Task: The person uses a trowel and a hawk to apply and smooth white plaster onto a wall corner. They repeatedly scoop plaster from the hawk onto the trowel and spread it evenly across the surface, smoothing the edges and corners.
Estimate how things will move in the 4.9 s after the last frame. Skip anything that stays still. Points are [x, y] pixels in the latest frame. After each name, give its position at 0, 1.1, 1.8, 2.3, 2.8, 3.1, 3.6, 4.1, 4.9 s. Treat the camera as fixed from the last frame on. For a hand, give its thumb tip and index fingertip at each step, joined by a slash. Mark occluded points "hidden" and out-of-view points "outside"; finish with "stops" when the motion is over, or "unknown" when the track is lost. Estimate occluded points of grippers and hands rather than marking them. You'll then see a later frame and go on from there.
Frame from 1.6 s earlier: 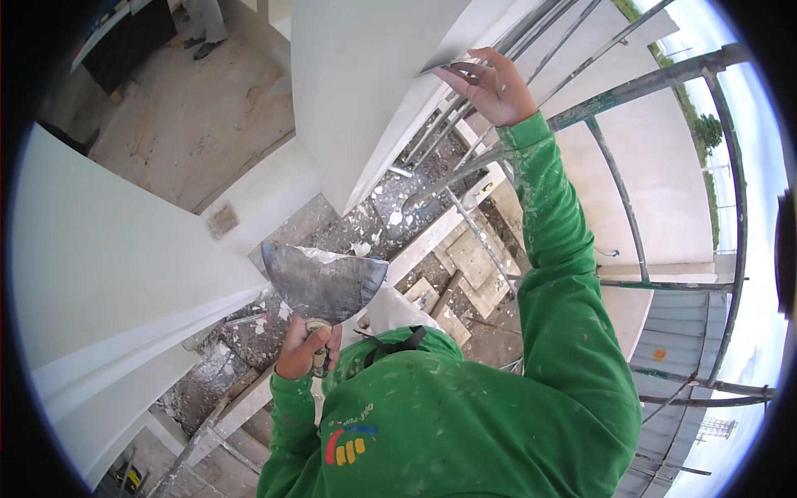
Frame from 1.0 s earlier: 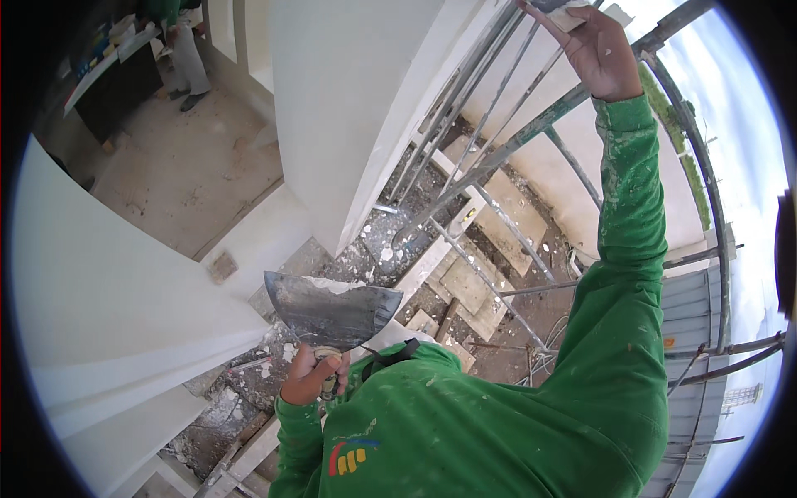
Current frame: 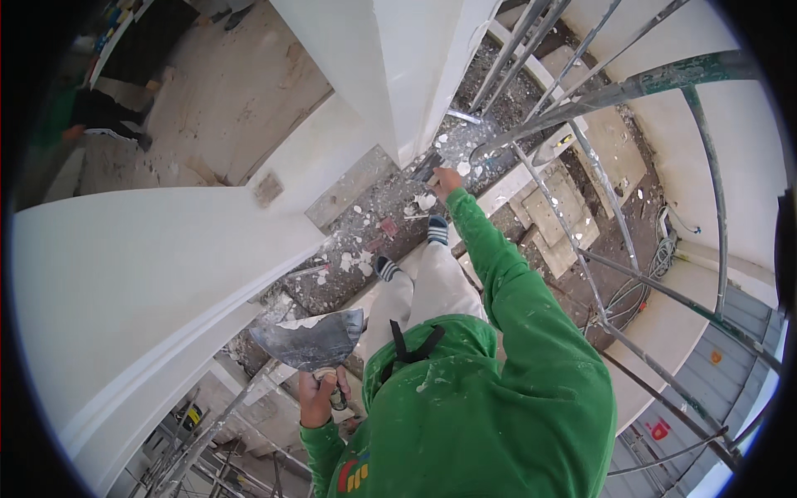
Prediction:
wide metal putty knife with handle: [311, 346] [319, 316] [338, 296] [313, 334] [257, 359] [287, 335] [305, 315] [348, 289] [368, 244]
small rectangular steel scraper: [428, 167] [419, 105] hidden hidden hidden hidden hidden [423, 78] [412, 144]
left hand: [330, 372]/[328, 356] [331, 351]/[332, 327] [341, 341]/[344, 324] [303, 383]/[332, 334] [253, 406]/[267, 351] [286, 384]/[293, 328] [303, 368]/[311, 317] [340, 325]/[354, 293] [368, 258]/[372, 249]
right hand: [435, 167]/[435, 169] [433, 96]/[430, 93] unknown

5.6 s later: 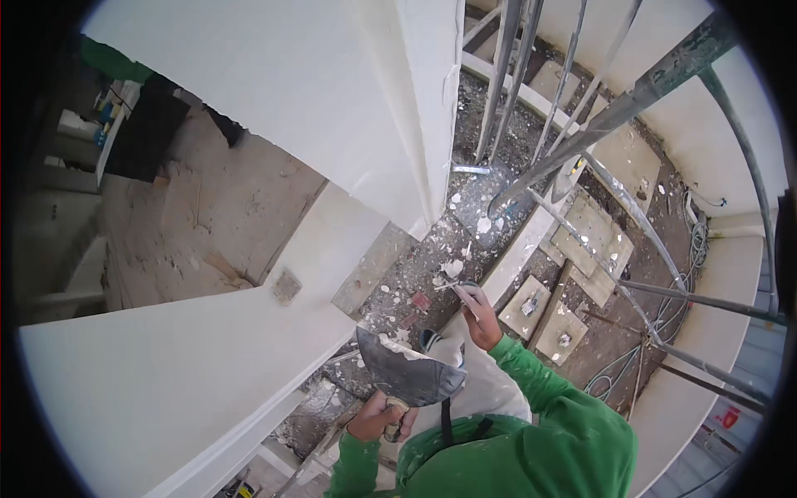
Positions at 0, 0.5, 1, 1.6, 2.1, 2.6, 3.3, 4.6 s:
wide metal putty knife with handle: [406, 376] [304, 446] [395, 427] [409, 479] [478, 416] [406, 410] [370, 385] [377, 353]
small rectangular steel scraper: [458, 286] [534, 387] outside [587, 373] [668, 228] [604, 342] [599, 260] [486, 236]
left hand: [398, 408]/[412, 385] outside/[335, 462] [390, 466]/[380, 443] outside/[413, 475] [447, 484]/[462, 415] [448, 483]/[430, 424] [388, 426]/[380, 423] [395, 384]/[391, 389]
right hand: [468, 310]/[458, 286] [521, 408]/[519, 398] outside [598, 359]/[555, 317] [695, 243]/[663, 232] [607, 357]/[610, 363] [640, 287]/[636, 286] [491, 237]/[499, 237]

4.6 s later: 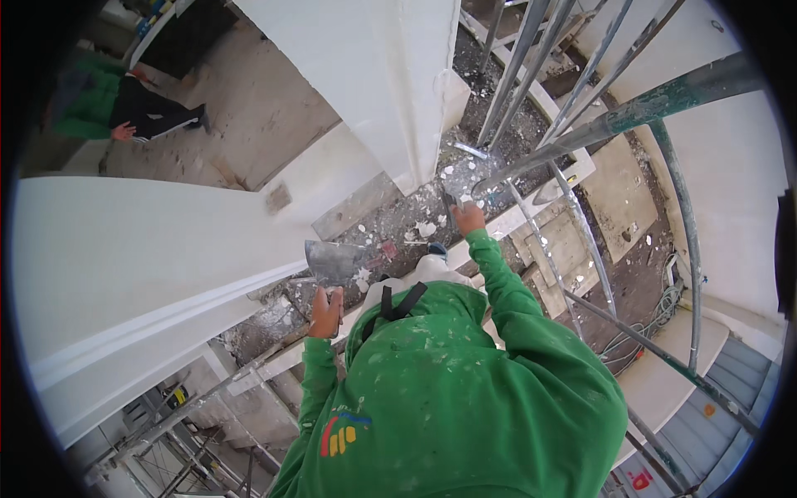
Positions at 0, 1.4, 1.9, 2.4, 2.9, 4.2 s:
wide metal putty knife with handle: [333, 265] [323, 359] [333, 334] [327, 336] [320, 341] [332, 359]
small rectangular steel scraper: [448, 205] [412, 168] [411, 158] [409, 137] [499, 237] [396, 125]
left hand: [339, 292]/[335, 298] [335, 372]/[331, 372] [342, 347]/[335, 345] [338, 344]/[332, 342] [334, 344]/[331, 341] [346, 368]/[339, 367]
right hand: [452, 207]/[459, 210] [413, 179]/[411, 170] [414, 166]/[411, 156] [415, 145]/[411, 130] [499, 233]/[508, 234] [403, 132]/[401, 113]

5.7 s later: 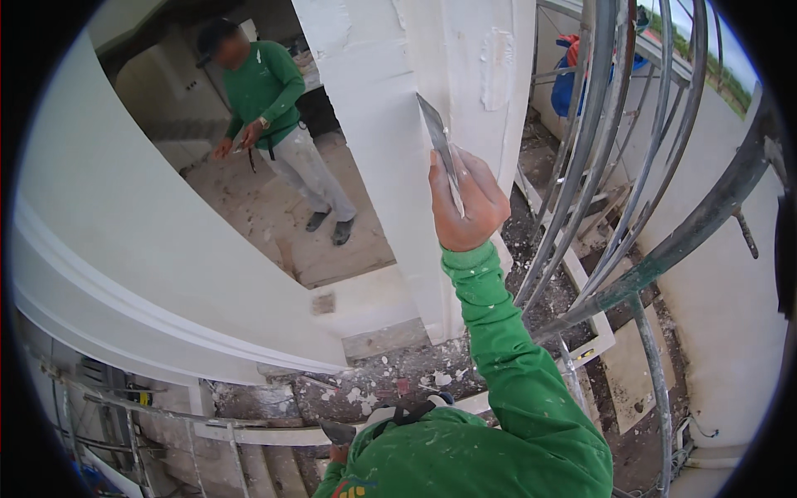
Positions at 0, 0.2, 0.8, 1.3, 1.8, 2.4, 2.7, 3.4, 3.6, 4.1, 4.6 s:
wide metal putty knife with handle: [337, 433] [338, 433] [333, 413] [423, 418] [397, 406] [434, 355] [423, 356] [644, 378] [656, 369] [638, 354] [633, 337]
small rectangular steel scraper: [438, 139] [438, 123] [505, 375] hidden hidden hidden hidden [391, 372] [387, 371] [390, 368] [418, 336]
left hand: [349, 444]/[339, 444] [349, 444]/[340, 445] [339, 428]/[334, 428] [383, 426]/[392, 431] [367, 415]/[381, 424] [428, 384]/[430, 376] [431, 381]/[429, 378] [384, 378]/[370, 367] [381, 380]/[370, 371] [390, 371]/[385, 370] [419, 346]/[415, 334]
right hand: [439, 163]/[447, 142] [440, 151]/[449, 122] [503, 380]/[509, 385] [476, 406]/[473, 408] [454, 418]/[467, 399] [446, 380]/[440, 373] [433, 395]/[428, 392] [609, 368]/[614, 370] [627, 358]/[634, 374] [624, 355]/[623, 359] [623, 347]/[624, 354]

